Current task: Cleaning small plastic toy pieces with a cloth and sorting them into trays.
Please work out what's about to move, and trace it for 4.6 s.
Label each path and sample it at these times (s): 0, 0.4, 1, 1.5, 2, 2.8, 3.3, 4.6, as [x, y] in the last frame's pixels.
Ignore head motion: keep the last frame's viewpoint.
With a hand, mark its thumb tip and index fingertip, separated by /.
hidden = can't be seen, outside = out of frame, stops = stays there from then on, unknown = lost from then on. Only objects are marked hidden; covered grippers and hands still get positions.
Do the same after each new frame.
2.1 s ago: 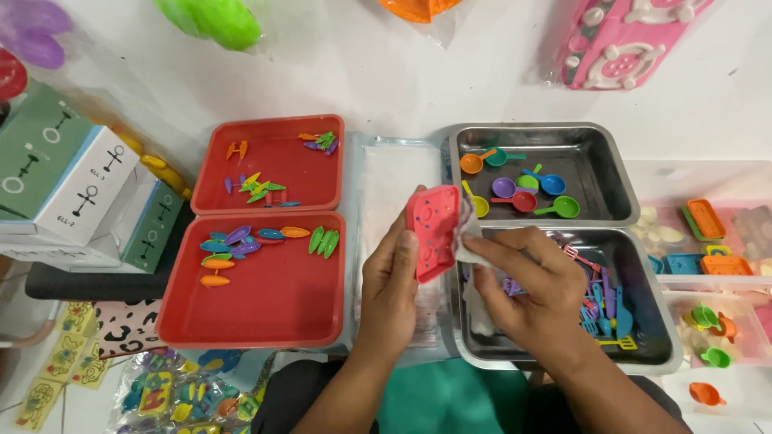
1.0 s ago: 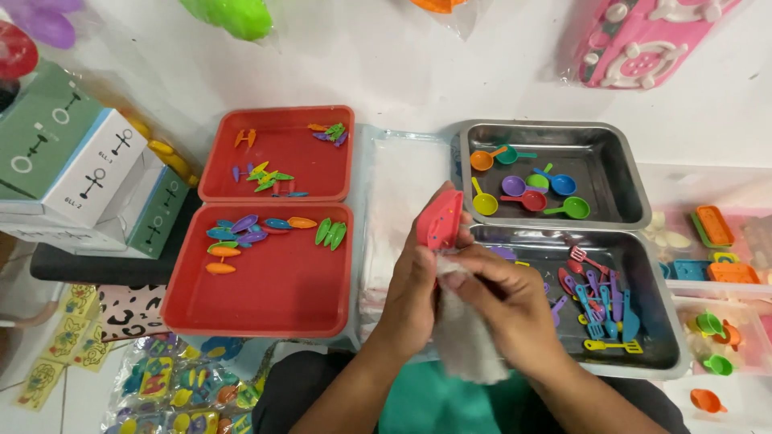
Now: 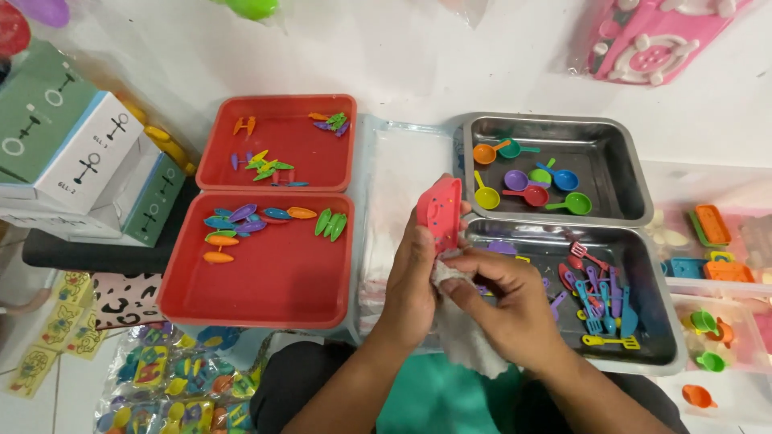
pink-red toy stove: [440, 216] [454, 219] [447, 230] [446, 212] [444, 222] [462, 238] [447, 230] [474, 249]
grey-white cleaning cloth: [464, 332] [459, 275] [485, 283] [461, 244] [474, 291] [480, 299] [461, 248] [490, 288]
left hand: [421, 231]/[453, 191] [432, 228]/[471, 205] [425, 229]/[459, 201] [429, 230]/[465, 214] [424, 230]/[441, 207] [440, 230]/[470, 191] [425, 225]/[456, 186] [464, 244]/[497, 206]
right hand: [454, 290]/[442, 269] [459, 284]/[456, 261] [485, 264]/[490, 243] [457, 280]/[446, 253] [474, 259]/[466, 242] [480, 255]/[475, 235] [466, 257]/[462, 251] [485, 252]/[483, 241]

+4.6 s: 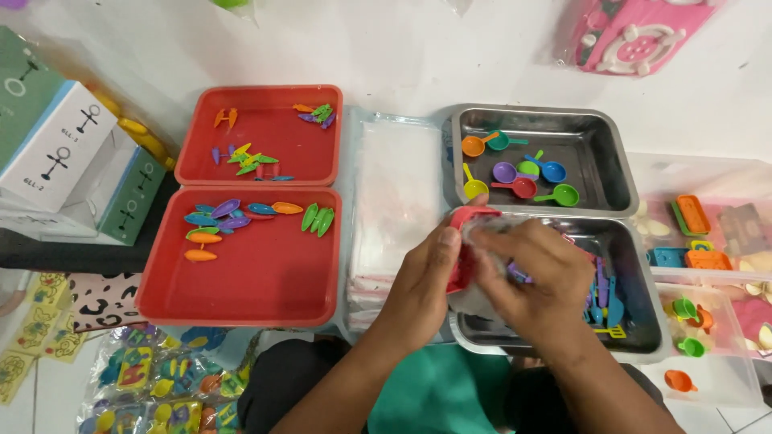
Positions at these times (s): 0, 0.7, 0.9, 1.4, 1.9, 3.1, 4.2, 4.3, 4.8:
pink-red toy stove: [462, 244] [468, 228] [455, 233] [460, 252] [443, 236] [450, 227] [419, 208] [420, 216] [423, 225]
grey-white cleaning cloth: [478, 283] [509, 299] [493, 268] [492, 219] [469, 231] [457, 249] [447, 290] [461, 274] [452, 219]
left hand: [452, 238]/[486, 200] [450, 230]/[473, 192] [436, 224]/[465, 189] [454, 236]/[484, 200] [423, 225]/[456, 229] [423, 224]/[463, 242] [425, 210]/[397, 160] [409, 207]/[394, 157] [392, 212]/[423, 163]
right hand: [473, 247]/[472, 236] [496, 244]/[480, 229] [499, 232]/[500, 214] [474, 242]/[462, 232] [465, 256]/[460, 239] [460, 263]/[455, 242] [438, 261]/[447, 234] [466, 242]/[472, 222] [457, 251]/[443, 229]

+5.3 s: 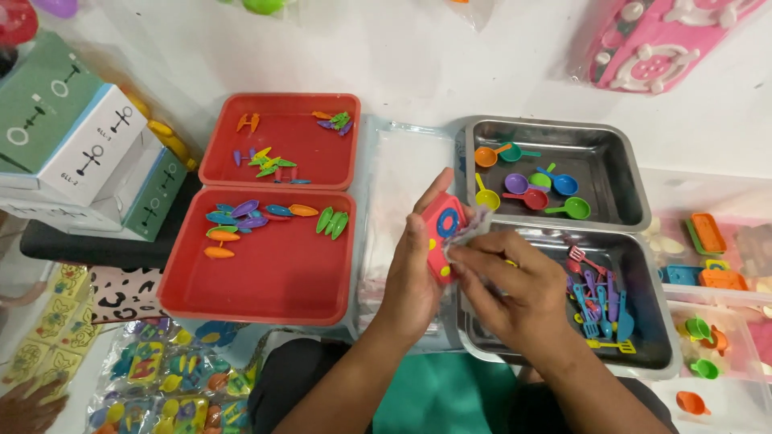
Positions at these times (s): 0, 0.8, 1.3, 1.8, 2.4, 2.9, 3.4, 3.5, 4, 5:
pink-red toy stove: [442, 234] [489, 247] [460, 249] [460, 260] [459, 253] [439, 248] [431, 242] [427, 242] [448, 243] [452, 265]
grey-white cleaning cloth: [470, 229] [513, 328] [500, 262] [480, 293] [475, 315] [462, 319] [455, 337] [448, 340] [468, 322] [471, 276]
left hand: [407, 218]/[449, 174] [499, 279]/[507, 205] [437, 235]/[472, 188] [445, 235]/[479, 194] [448, 238]/[471, 196] [403, 217]/[449, 183] [392, 216]/[440, 178] [386, 216]/[435, 177] [417, 224]/[464, 188] [426, 234]/[472, 201]
right hand: [467, 268]/[456, 249] [522, 256]/[505, 243] [512, 240]/[530, 227] [484, 237]/[484, 232] [478, 259]/[477, 242] [468, 271]/[466, 257] [448, 292]/[444, 279] [445, 294]/[438, 283] [461, 278]/[461, 262] [468, 262]/[478, 236]

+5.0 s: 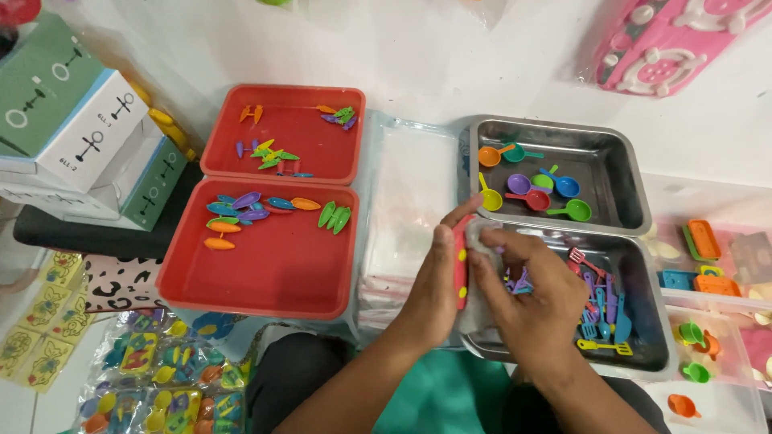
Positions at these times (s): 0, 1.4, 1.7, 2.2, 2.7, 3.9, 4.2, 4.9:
pink-red toy stove: [461, 263] [466, 271] [469, 286] [473, 282] [416, 237] [466, 289] [470, 268] [452, 245]
grey-white cleaning cloth: [479, 275] [492, 288] [497, 301] [505, 244] [457, 243] [483, 332] [493, 280] [485, 234]
left hand: [437, 230]/[482, 200] [445, 219]/[487, 217] [454, 235]/[485, 272] [453, 231]/[487, 270] [365, 195]/[414, 178] [447, 227]/[498, 219] [460, 228]/[489, 231] [430, 205]/[460, 186]
right hand: [476, 260]/[488, 235] [501, 238]/[494, 228] [488, 244]/[480, 242] [490, 245]/[490, 224] [456, 286]/[447, 271] [481, 263]/[472, 245] [493, 230]/[482, 226] [486, 242]/[476, 232]

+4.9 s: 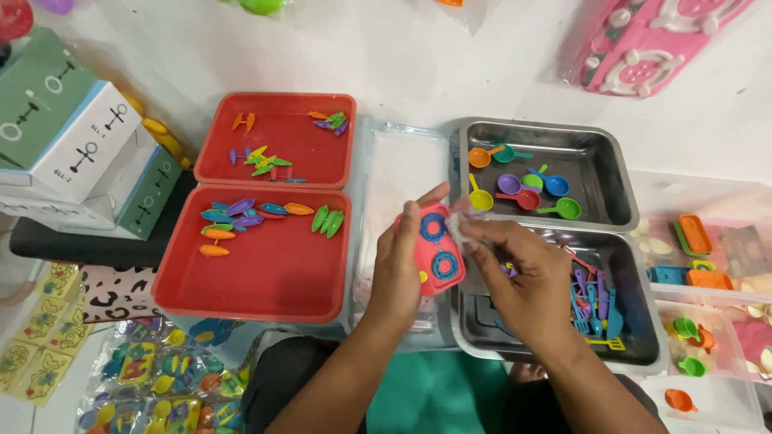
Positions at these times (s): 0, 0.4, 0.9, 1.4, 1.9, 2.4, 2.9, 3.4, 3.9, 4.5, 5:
pink-red toy stove: [437, 247] [404, 234] [440, 236] [412, 221] [426, 188] [456, 218] [423, 222] [429, 167] [404, 168] stops
grey-white cleaning cloth: [468, 235] [439, 248] [460, 303] [453, 284] [561, 263] [523, 267] [335, 186] [283, 193] [317, 197] [374, 209] [407, 232]
left hand: [413, 209]/[443, 189] [353, 205]/[390, 174] [441, 230]/[470, 214] [427, 202]/[425, 178] [431, 203]/[413, 163] [524, 270]/[514, 207] [324, 174]/[307, 166] [261, 174]/[257, 165] [296, 175]/[282, 169] [340, 198]/[350, 173] [410, 206]/[400, 184]
right hand: [469, 243]/[458, 233] [430, 294]/[419, 282] [466, 233]/[450, 233] [459, 263]/[445, 259] [583, 226]/[593, 197] [525, 236]/[533, 205] [436, 244]/[433, 216] [434, 188]/[435, 175] [464, 157]/[467, 121] outside [690, 331]/[702, 312]

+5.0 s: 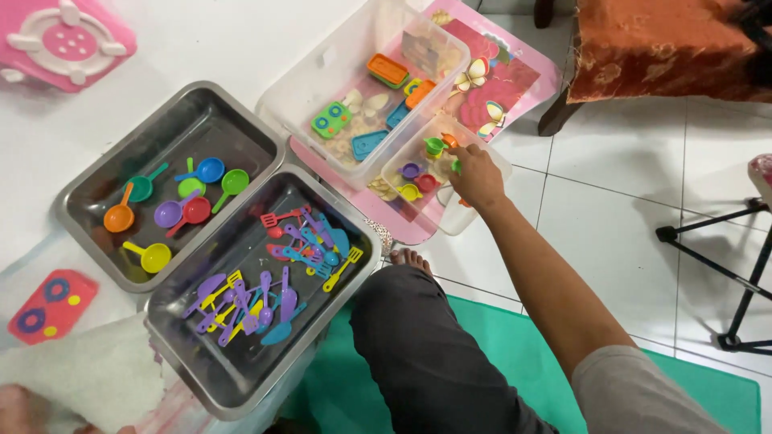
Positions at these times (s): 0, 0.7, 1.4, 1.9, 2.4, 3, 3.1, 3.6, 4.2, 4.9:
grey-white cleaning cloth: [90, 376] [72, 358] [20, 394] [70, 370] [26, 366] [120, 373] [104, 388] [148, 379] [132, 378] [139, 374]
small green toy cup: [434, 146] [469, 118] [131, 326] [133, 283] [138, 337] [123, 311] [115, 316] [167, 335] [159, 344] [163, 337]
left hand: [35, 372]/[35, 336] outside/[15, 348] outside/[61, 355] [23, 399]/[85, 339] [3, 414]/[73, 323] [67, 380]/[110, 332] [47, 392]/[102, 350] [158, 371]/[124, 349] [184, 364]/[124, 332] [162, 365]/[123, 327]
right hand: [455, 174]/[453, 152] [465, 135]/[478, 120] [87, 368]/[39, 341] [93, 351]/[45, 304] [94, 391]/[45, 345] [133, 374]/[9, 350] [150, 364]/[19, 355] [116, 410]/[21, 387] [106, 412]/[1, 425] [112, 415]/[29, 388]

